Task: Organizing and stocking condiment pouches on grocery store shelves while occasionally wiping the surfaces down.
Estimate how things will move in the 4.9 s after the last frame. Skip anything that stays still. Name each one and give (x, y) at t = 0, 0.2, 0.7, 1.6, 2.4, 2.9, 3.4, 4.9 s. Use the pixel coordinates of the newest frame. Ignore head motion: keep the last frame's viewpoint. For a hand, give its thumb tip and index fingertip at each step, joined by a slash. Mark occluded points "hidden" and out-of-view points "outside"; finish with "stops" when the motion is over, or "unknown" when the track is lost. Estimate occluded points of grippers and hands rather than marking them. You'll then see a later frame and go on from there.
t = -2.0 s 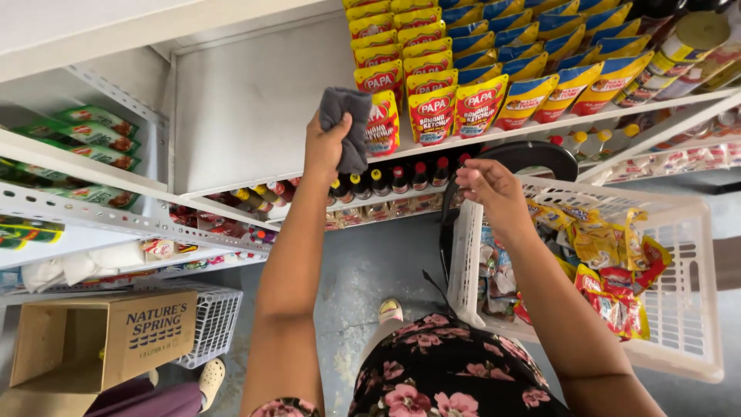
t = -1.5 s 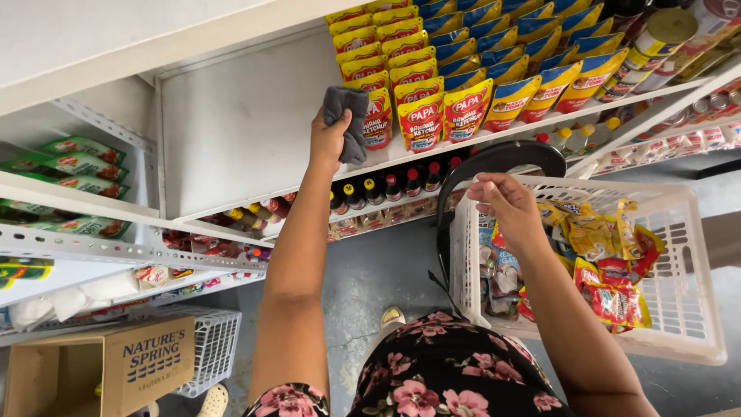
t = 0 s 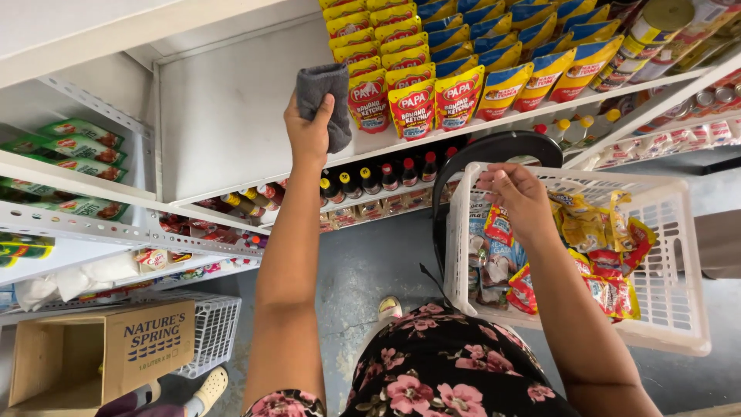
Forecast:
gray cleaning cloth: (324, 102) (373, 136) (500, 218) (487, 232) (557, 207) (406, 189) (434, 246) (337, 216)
red and yellow banana ketchup pouch: (499, 225) (499, 225) (499, 225) (476, 207) (481, 184) (456, 232) (451, 257) (384, 222)
left hand: (332, 96)/(325, 84) (381, 131)/(371, 111) (509, 211)/(503, 196) (478, 226)/(489, 215) (546, 232)/(545, 191) (409, 197)/(394, 171) (434, 264)/(443, 235) (346, 228)/(333, 211)
right hand: (500, 171)/(490, 169) (517, 167)/(506, 166) (519, 207)/(516, 212) (495, 202)/(499, 207) (533, 207)/(517, 189) (474, 219)/(465, 218) (473, 234)/(464, 227) (386, 215)/(387, 221)

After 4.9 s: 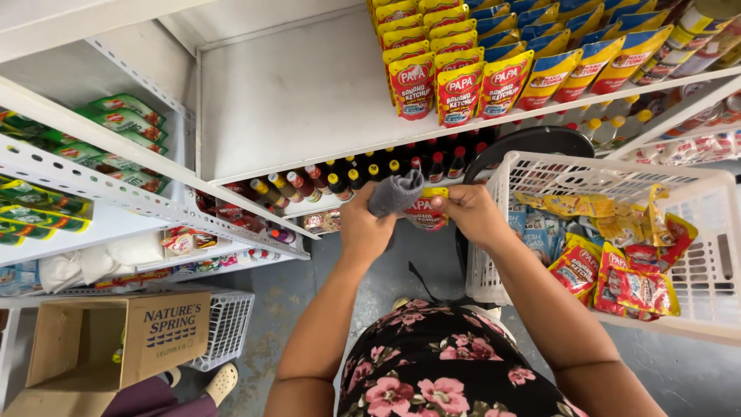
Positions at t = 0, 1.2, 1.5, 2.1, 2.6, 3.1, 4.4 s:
gray cleaning cloth: (395, 195) (391, 86) (393, 85) (399, 84) (388, 83) (542, 207) (505, 203)
red and yellow banana ketchup pouch: (426, 210) (414, 102) (416, 104) (420, 103) (415, 94) stops
red and yellow banana ketchup pouch: (577, 268) (577, 268) (577, 268) (577, 268) (577, 268) (577, 268) (591, 226)
left hand: (402, 207)/(392, 189) (400, 92)/(392, 82) (403, 93)/(396, 84) (408, 93)/(402, 83) (404, 88)/(391, 76) (555, 211)/(549, 195) (515, 210)/(501, 185)
right hand: (433, 200)/(433, 207) (496, 165)/(491, 158) (497, 165)/(492, 158) (497, 165)/(491, 158) (523, 162)/(516, 156) (598, 203)/(592, 196) (615, 220)/(626, 232)

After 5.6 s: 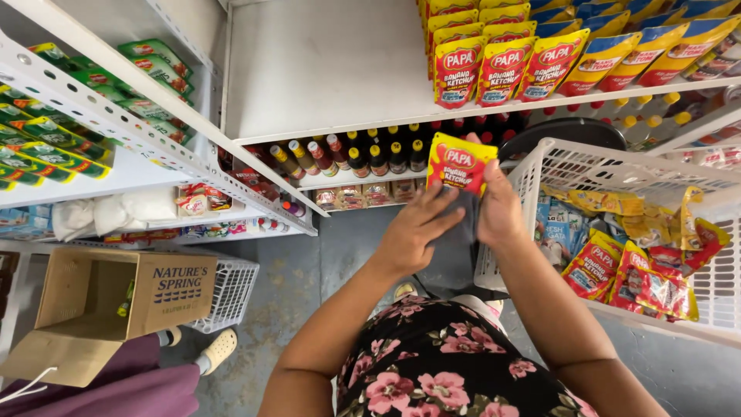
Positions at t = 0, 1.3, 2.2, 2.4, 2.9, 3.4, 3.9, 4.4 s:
gray cleaning cloth: (465, 217) (405, 190) (407, 175) (396, 169) (394, 161) (400, 166) (409, 120) outside
red and yellow banana ketchup pouch: (460, 166) (470, 147) (448, 193) (448, 189) (444, 184) (446, 170) (448, 129) outside
left hand: (432, 235)/(459, 209) (391, 188)/(387, 150) (432, 185)/(428, 160) (421, 177)/(416, 150) (417, 168)/(412, 144) (427, 167)/(420, 150) (433, 108)/(425, 103) outside
right hand: (496, 161)/(468, 138) (497, 145)/(477, 133) (480, 170)/(461, 175) (484, 169)/(464, 175) (464, 165)/(459, 176) (473, 151)/(459, 154) (485, 109)/(467, 109) (431, 105)/(430, 79)

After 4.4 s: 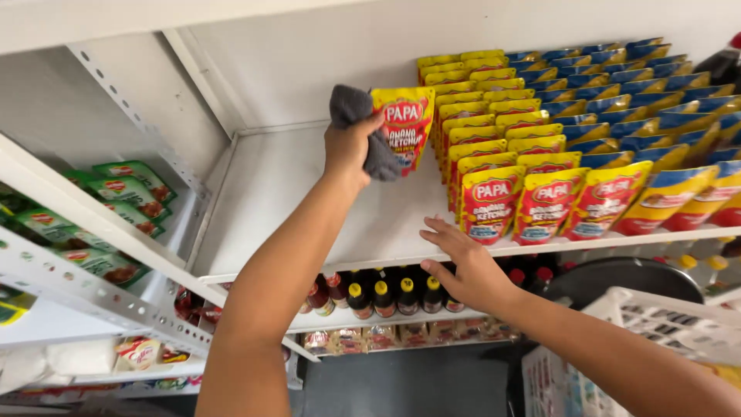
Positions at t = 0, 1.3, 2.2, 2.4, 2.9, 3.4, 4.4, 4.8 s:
gray cleaning cloth: (362, 127) (368, 95) (374, 95) (365, 99) (400, 209) (629, 406) outside outside
red and yellow banana ketchup pouch: (402, 127) (393, 95) (400, 93) (403, 114) stops
left hand: (381, 110)/(374, 109) (377, 82)/(371, 79) (384, 80)/(379, 79) (375, 84)/(369, 83) (427, 205)/(414, 194) (662, 414)/(635, 373) outside/(689, 399) outside
right hand: (426, 265)/(423, 234) (409, 291)/(408, 252) (406, 294)/(408, 254) (406, 297)/(410, 256) (443, 299)/(439, 281) outside outside outside

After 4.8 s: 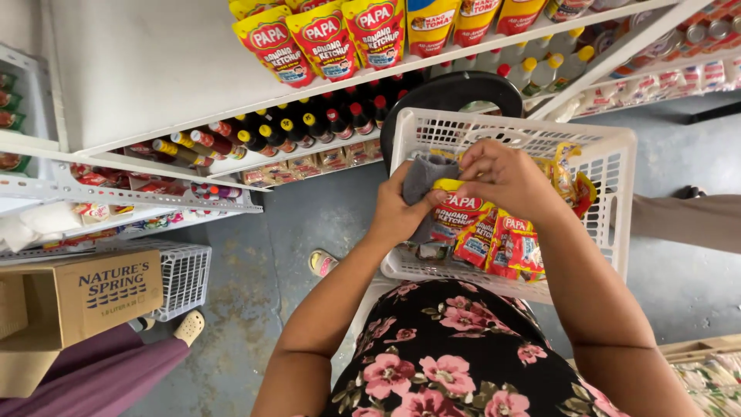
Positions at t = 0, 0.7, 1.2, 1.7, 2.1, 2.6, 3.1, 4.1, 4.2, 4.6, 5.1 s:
gray cleaning cloth: (426, 183) (448, 167) (420, 217) (481, 221) (370, 223) (342, 209) (208, 162) outside outside outside outside
red and yellow banana ketchup pouch: (456, 212) (440, 224) (476, 182) (530, 199) (451, 167) (380, 183) (254, 139) outside outside outside outside
left hand: (444, 194)/(434, 172) (429, 192)/(444, 148) (399, 241)/(415, 209) (467, 241)/(509, 229) (380, 222)/(375, 181) (350, 204)/(345, 180) (210, 153)/(207, 134) outside outside outside outside
right hand: (464, 191)/(466, 170) (467, 166)/(437, 154) (520, 137)/(479, 128) (502, 146)/(491, 160) (497, 128)/(465, 140) (406, 150)/(407, 175) (264, 115)/(275, 124) (289, 157)/(287, 141) (292, 154)/(290, 135) (305, 171)/(295, 158) (284, 166)/(284, 141)

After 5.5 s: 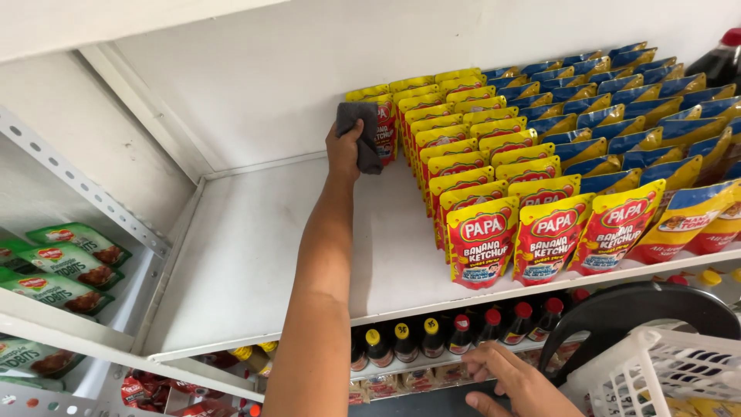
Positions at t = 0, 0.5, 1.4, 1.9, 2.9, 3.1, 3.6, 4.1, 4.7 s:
gray cleaning cloth: (360, 134) (346, 144) outside outside outside outside outside outside outside
left hand: (361, 118)/(357, 113) (344, 128)/(340, 122) outside outside outside outside outside outside outside
right hand: (469, 396)/(467, 361) (485, 376)/(484, 347) outside outside outside outside outside outside unknown

